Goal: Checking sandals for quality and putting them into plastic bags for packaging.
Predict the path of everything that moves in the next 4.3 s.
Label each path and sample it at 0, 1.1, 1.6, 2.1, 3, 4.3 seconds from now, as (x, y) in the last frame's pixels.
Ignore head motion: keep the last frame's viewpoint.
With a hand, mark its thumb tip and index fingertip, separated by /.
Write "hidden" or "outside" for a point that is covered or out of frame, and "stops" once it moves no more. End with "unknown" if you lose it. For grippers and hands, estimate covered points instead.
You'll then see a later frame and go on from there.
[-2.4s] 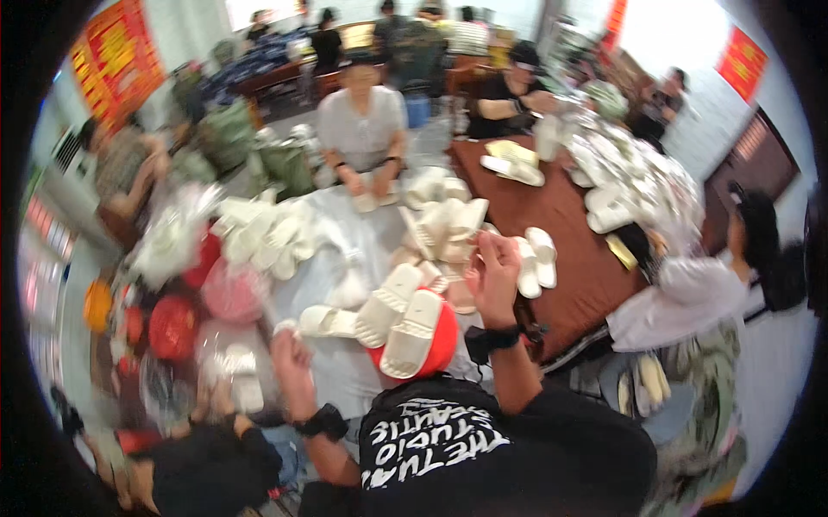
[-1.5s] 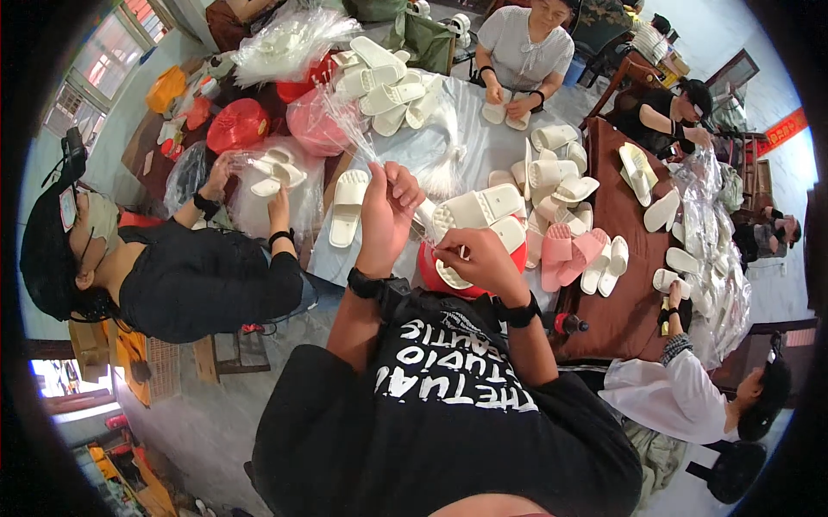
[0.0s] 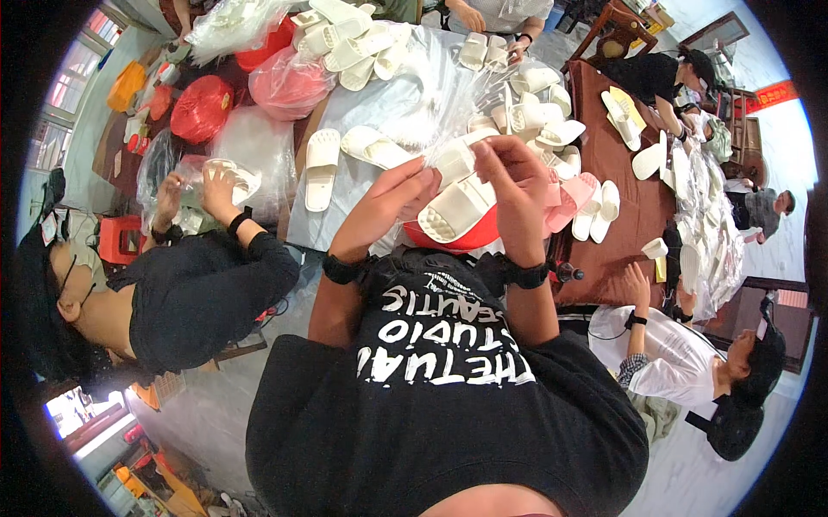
bunch of clear plastic ties: (444, 136) (310, 101) (324, 115) (392, 98) (278, 124) (426, 110)
left hand: (426, 170)/(433, 188) (311, 132)/(320, 148) (325, 138)/(330, 148) (367, 114)/(392, 134) (288, 137)/(301, 132) (423, 110)/(423, 114)
right hand: (479, 151)/(476, 148) (634, 184)/(628, 179) (630, 191)/(624, 188) (625, 196)/(620, 189) (551, 174)/(543, 172) (474, 196)/(472, 202)

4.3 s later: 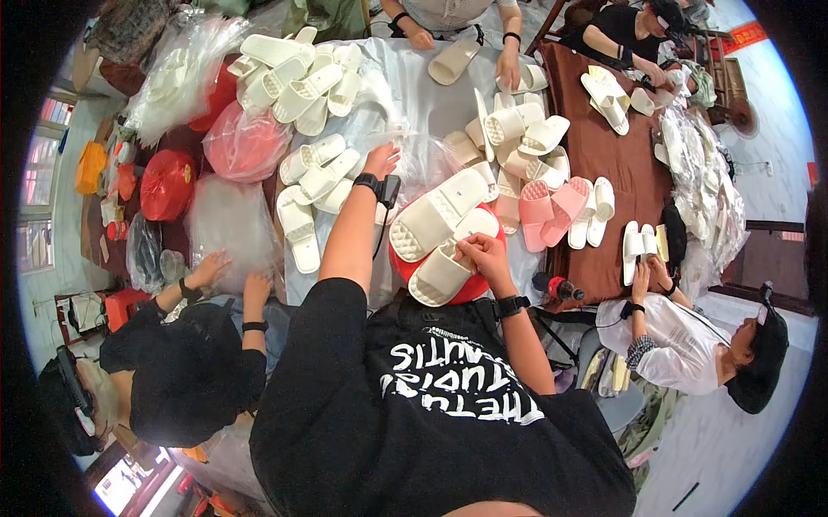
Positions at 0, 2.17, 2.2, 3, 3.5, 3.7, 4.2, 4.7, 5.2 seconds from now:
cream slide sandal: (437, 213) (422, 220) (423, 219) (445, 218) (446, 218) (445, 216) (441, 208) stops
bunch of clear plastic ties: (395, 140) (393, 167) (393, 167) (393, 167) (393, 167) (393, 167) hidden hidden hidden
left hand: (392, 141)/(393, 142) (421, 236)/(416, 216) (421, 236)/(417, 217) (370, 226)/(378, 224) (446, 289)/(424, 279) (430, 288)/(413, 281) (429, 268)/(426, 262) (435, 267)/(434, 267) (419, 256)/(415, 254)
right hand: (462, 242)/(461, 246) (440, 217)/(429, 206) (440, 216)/(429, 206) (503, 238)/(499, 230) (485, 223)/(485, 217) (469, 228)/(470, 223) (460, 243)/(457, 236) (459, 247)/(452, 242) (453, 252)/(451, 240)

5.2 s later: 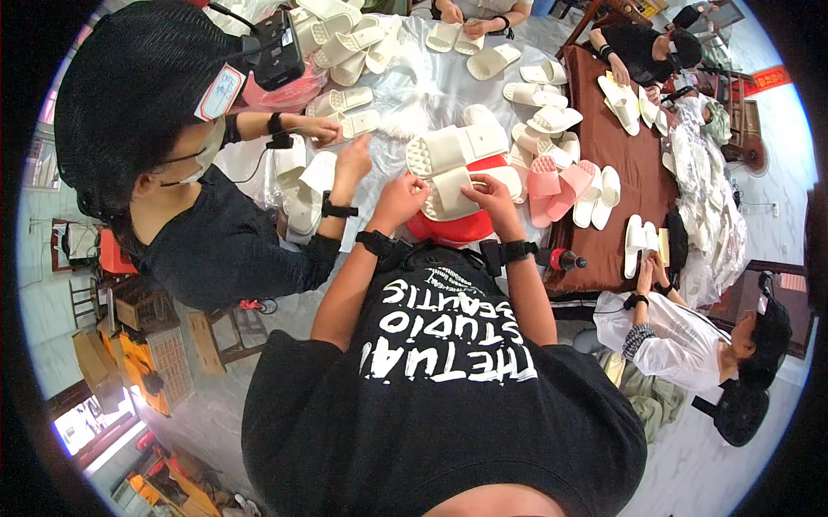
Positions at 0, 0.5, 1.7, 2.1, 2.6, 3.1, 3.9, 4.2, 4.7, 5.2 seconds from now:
left hand: (428, 191)/(423, 191) (440, 185)/(437, 179) (434, 179)/(440, 179) (434, 180)/(440, 180) (436, 183)/(438, 181) (437, 186)/(438, 184) (435, 189)/(436, 186) (436, 190)/(436, 186) (438, 188)/(436, 183) (434, 186)/(427, 160)
right hand: (462, 189)/(461, 181) (447, 187)/(448, 182) (441, 190)/(444, 187) (440, 191)/(443, 187) (441, 192)/(444, 188) (442, 191)/(445, 190) (445, 194)/(447, 188) (443, 194)/(445, 189) (442, 194)/(444, 189) (450, 188)/(449, 182)

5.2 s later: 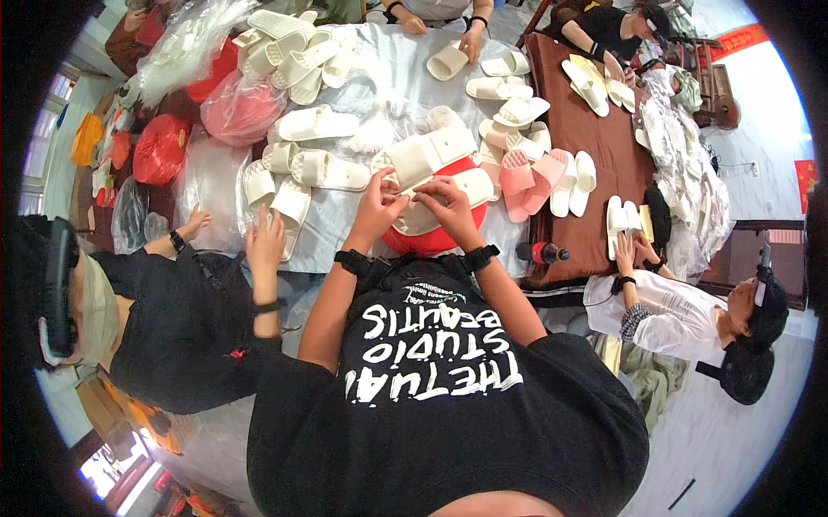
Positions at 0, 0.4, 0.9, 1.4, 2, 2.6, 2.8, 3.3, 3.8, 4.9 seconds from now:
cream slide sandal: (422, 156) (424, 155) (411, 158) (369, 160) (283, 179) (297, 183) stops
cream slide sandal: (442, 202) (442, 200) (418, 202) (392, 197) (318, 181) (333, 213) stops
pink slide sandal: (516, 184) (516, 184) (516, 184) (516, 184) (516, 184) (516, 184) (516, 184) (516, 184) (494, 181) (506, 164)
pink slide sandal: (545, 181) (545, 181) (545, 181) (545, 181) (545, 181) (545, 181) (545, 181) (545, 181) (517, 164) (548, 144)
left hand: (405, 198)/(394, 173) (409, 199)/(395, 166) (399, 193)/(386, 162) (355, 182)/(337, 162) (299, 189)/(288, 178) (313, 236)/(304, 233) (312, 258)/(314, 257) (328, 266)/(333, 267) stops
right hand: (420, 199)/(419, 193) (443, 187)/(434, 183) (450, 188)/(441, 184) (460, 183)/(449, 182) (459, 185)/(447, 181) (460, 184)/(448, 179) (463, 183)/(449, 178) (526, 186)/(514, 179) (518, 182)/(513, 177) (561, 167)/(556, 152)

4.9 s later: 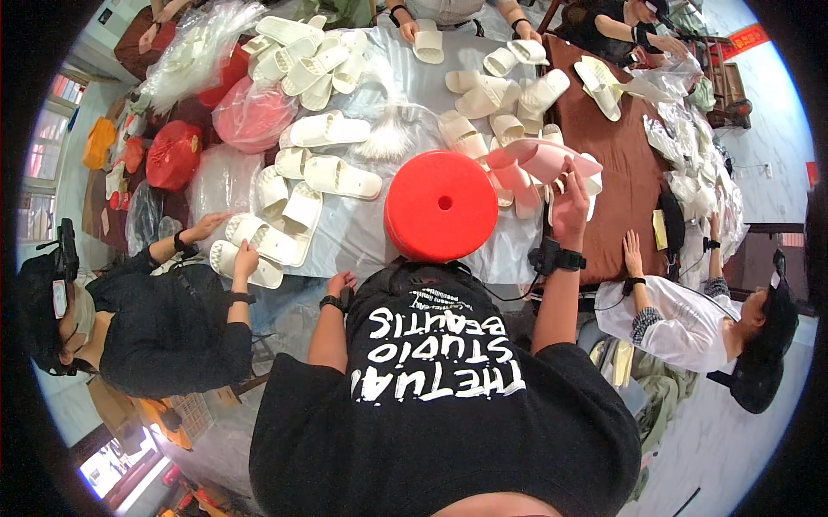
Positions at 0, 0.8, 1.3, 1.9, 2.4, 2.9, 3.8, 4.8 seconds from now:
pink slide sandal: (517, 171) (459, 212) stops
pink slide sandal: (554, 160) (479, 151) (428, 177) (414, 159) (427, 156) (456, 161) (467, 166) (453, 165)
left hand: (345, 270)/(349, 269) (337, 246)/(342, 247) (224, 165)/(234, 137) (192, 234)/(196, 193) (185, 226)/(192, 189) (232, 251)/(258, 223) (521, 402)/(580, 410) (720, 359)/(730, 328)
right hand: (573, 175)/(568, 158) (548, 174)/(531, 133) (470, 175)/(470, 146) (451, 171)/(455, 161) (449, 180)/(451, 176) (446, 193)/(448, 181) (439, 197)/(441, 177) (444, 203)/(444, 182)

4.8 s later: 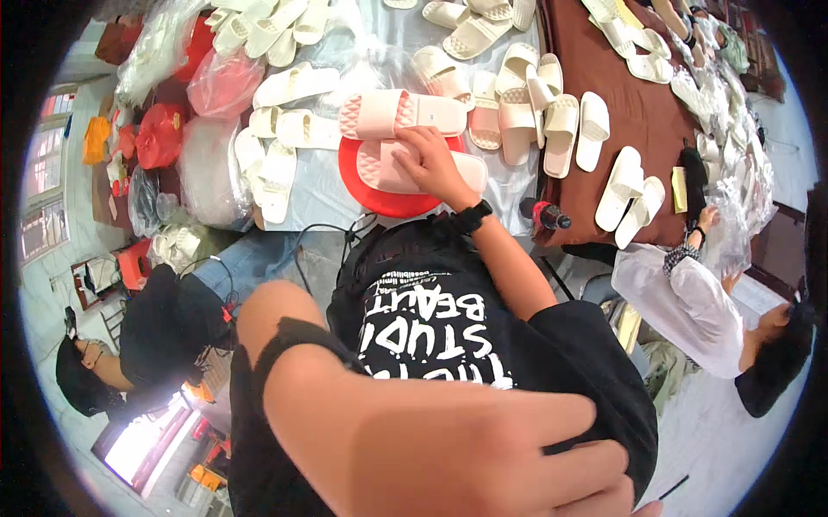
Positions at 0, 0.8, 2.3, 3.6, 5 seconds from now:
small bunch of clear plastic ties: hidden hidden (413, 25) (444, 146) (313, 158)
left hand: (617, 512)/(654, 487) (365, 208)/(367, 202) (324, 224)/(324, 222) (415, 185)/(423, 167) (309, 190)/(320, 197)
right hand: (400, 157)/(400, 133) (451, 86)/(450, 79) (423, 32)/(422, 32) (492, 144)/(484, 140) (607, 158)/(597, 163)

